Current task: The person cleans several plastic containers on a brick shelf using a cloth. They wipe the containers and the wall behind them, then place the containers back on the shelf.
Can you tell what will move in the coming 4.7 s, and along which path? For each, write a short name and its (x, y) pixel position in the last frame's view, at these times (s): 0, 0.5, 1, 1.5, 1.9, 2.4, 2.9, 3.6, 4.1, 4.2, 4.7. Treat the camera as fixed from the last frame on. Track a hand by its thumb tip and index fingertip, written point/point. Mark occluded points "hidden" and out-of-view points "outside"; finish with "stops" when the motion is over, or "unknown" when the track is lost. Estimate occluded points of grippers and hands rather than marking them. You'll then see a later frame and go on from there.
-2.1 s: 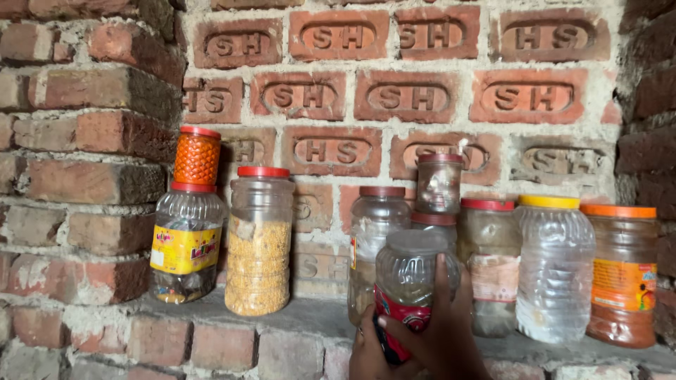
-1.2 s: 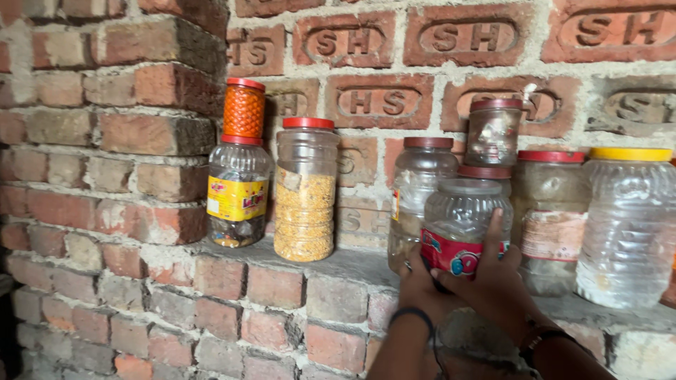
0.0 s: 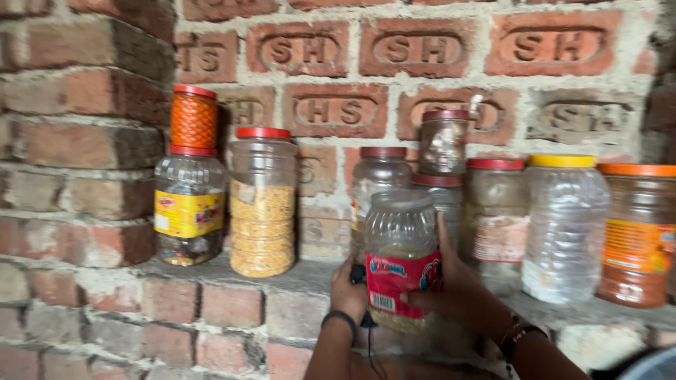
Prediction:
clear jar with pink label: (402, 261) (385, 256) (368, 255) (341, 242) (336, 238) (319, 231) (316, 223) (314, 220) (308, 217) stops
dark cloth with dangling string: (359, 279) (318, 275) hidden hidden hidden hidden (261, 289) hidden hidden hidden (359, 227)
left hand: (371, 278)/(353, 250) (325, 259)/(321, 258) (328, 256)/(327, 259) (333, 262)/(306, 248) (326, 260)/(316, 255) (287, 246)/(282, 248) (295, 255)/(294, 234) (292, 258)/(296, 235) (344, 219)/(337, 198) (368, 198)/(358, 170) (371, 234)/(360, 202)
right hand: (410, 298)/(444, 205) (386, 291)/(420, 210) (371, 287)/(408, 213) (347, 275)/(373, 212) (339, 269)/(369, 218) (300, 271)/(339, 229) (310, 249)/(331, 228) (315, 262)/(321, 241) (354, 268)/(343, 232) (356, 284)/(352, 257) (356, 285)/(360, 266)

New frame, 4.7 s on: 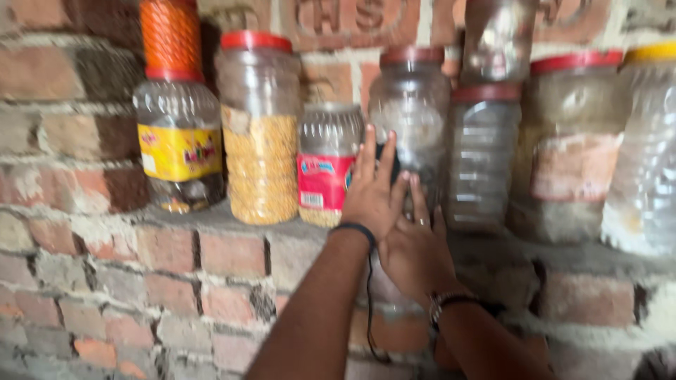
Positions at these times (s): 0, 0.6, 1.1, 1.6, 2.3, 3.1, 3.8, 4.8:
dark cloth with dangling string: (389, 167) (383, 185) (381, 183) (379, 185) (368, 184) (415, 191) (416, 178) (412, 178)
left hand: (405, 176)/(390, 133) (403, 190)/(374, 148) (401, 191)/(373, 149) (401, 192)/(372, 151) (370, 199)/(358, 169) (420, 213)/(441, 184) (423, 209)/(443, 182) (398, 202)/(435, 178)
right hand: (387, 241)/(391, 217) (380, 252)/(374, 219) (379, 251)/(376, 219) (379, 252)/(375, 221) (407, 222)/(397, 210) (414, 220)/(421, 212) (413, 227)/(407, 223) (410, 229)/(412, 225)

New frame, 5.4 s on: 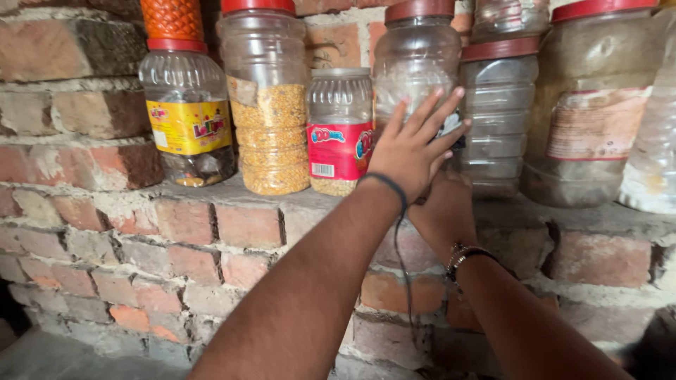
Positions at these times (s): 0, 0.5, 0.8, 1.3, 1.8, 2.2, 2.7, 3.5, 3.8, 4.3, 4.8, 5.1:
dark cloth with dangling string: (448, 131) (413, 10) outside (356, 39) outside outside outside outside outside outside outside outside
red-lidded jar of yellow lentils: (267, 98) (267, 98) (267, 98) (267, 98) (267, 98) (267, 98) (266, 101) (272, 100) (282, 107) (280, 106) (293, 112) (281, 111)
left hand: (457, 151)/(476, 111) outside outside (357, 25)/(346, 30) (279, 15)/outside outside outside outside outside/(270, 1) outside/(293, 7) outside outside
right hand: (410, 194)/(419, 176) (420, 202)/(417, 194) (419, 205)/(416, 195) (420, 199)/(424, 190) (421, 203)/(422, 194) (420, 201)/(421, 192) (307, 61)/(309, 22) (243, 9)/outside (252, 10)/outside (251, 10)/outside (272, 17)/outside (268, 17)/outside

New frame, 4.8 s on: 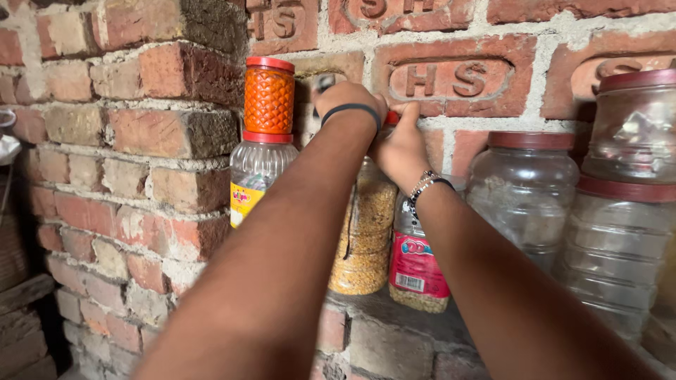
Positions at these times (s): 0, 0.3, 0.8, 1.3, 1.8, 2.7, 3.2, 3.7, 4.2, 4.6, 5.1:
dark cloth with dangling string: (326, 84) (390, 98) (384, 96) (378, 94) (335, 106) (348, 104) (335, 112) (320, 145) (328, 167) (315, 208) (314, 132)
red-lidded jar of yellow lentils: (365, 207) (357, 207) (374, 203) (354, 203) (361, 197) (371, 199) (362, 200) (361, 193) (357, 191) (351, 191) (354, 195)
left hand: (372, 95)/(352, 106) (389, 87)/(376, 107) (375, 82)/(352, 100) (386, 103)/(382, 110) (343, 86)/(337, 100) (355, 89)/(346, 104) (341, 120)/(319, 118) (316, 153)/(301, 155) (330, 171)/(325, 181) (310, 205)/(313, 216) (311, 133)/(327, 145)
right hand: (362, 130)/(394, 112) (360, 133)/(397, 111) (356, 133)/(393, 102) (356, 138)/(389, 104) (357, 142)/(389, 101) (355, 143)/(388, 104) (353, 148)/(389, 105) (343, 146)/(394, 102) (342, 146)/(392, 102) (339, 148)/(387, 104) (340, 151)/(381, 108)

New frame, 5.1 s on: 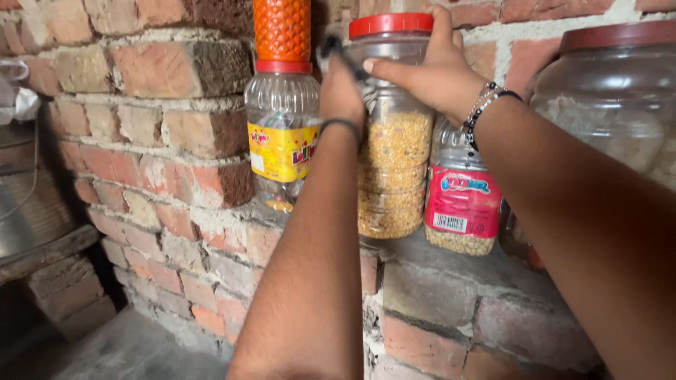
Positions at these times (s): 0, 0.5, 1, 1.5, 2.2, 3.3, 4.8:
dark cloth with dangling string: (338, 55) (371, 119) (358, 180) (356, 112) (361, 24) (417, 82) (363, 142)
left hand: (334, 55)/(353, 73) (350, 107)/(354, 121) (350, 165)/(345, 173) (351, 108)/(337, 88) (373, 18)/(333, 9) (442, 154)/(449, 98) (332, 89)/(367, 105)
right hand: (373, 73)/(426, 10) (374, 69)/(429, 2) (374, 59)/outside (378, 59)/outside (383, 54)/outside (411, 18)/outside (409, 17)/outside

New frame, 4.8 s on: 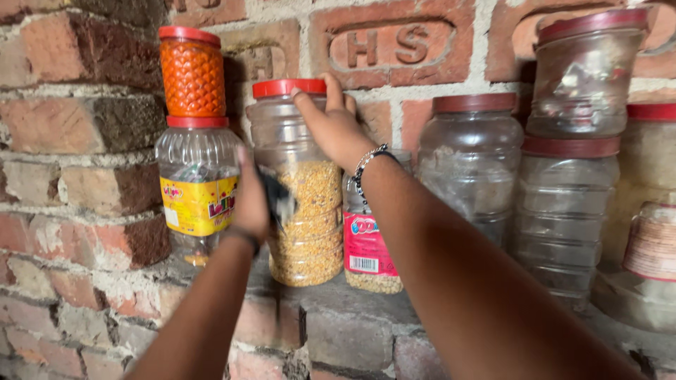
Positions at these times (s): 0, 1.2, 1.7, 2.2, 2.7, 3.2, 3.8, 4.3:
dark cloth with dangling string: (275, 196) (254, 105) (245, 182) (272, 98) (301, 94) (280, 103) (263, 104) (276, 130)
left hand: (239, 151)/(280, 162) (282, 98)/(248, 73) (326, 181)/(277, 147) (285, 74)/(281, 64) (301, 52)/(276, 40) (285, 71)/(277, 70) (305, 66)/(293, 89) (303, 66)/(277, 80)
right hand: (297, 96)/(330, 72) (305, 98)/(337, 75) (303, 91)/(335, 69) (308, 87)/(321, 74) (317, 96)/(324, 75) (313, 95)/(321, 74) (314, 90)/(326, 69) (317, 98)/(326, 78)

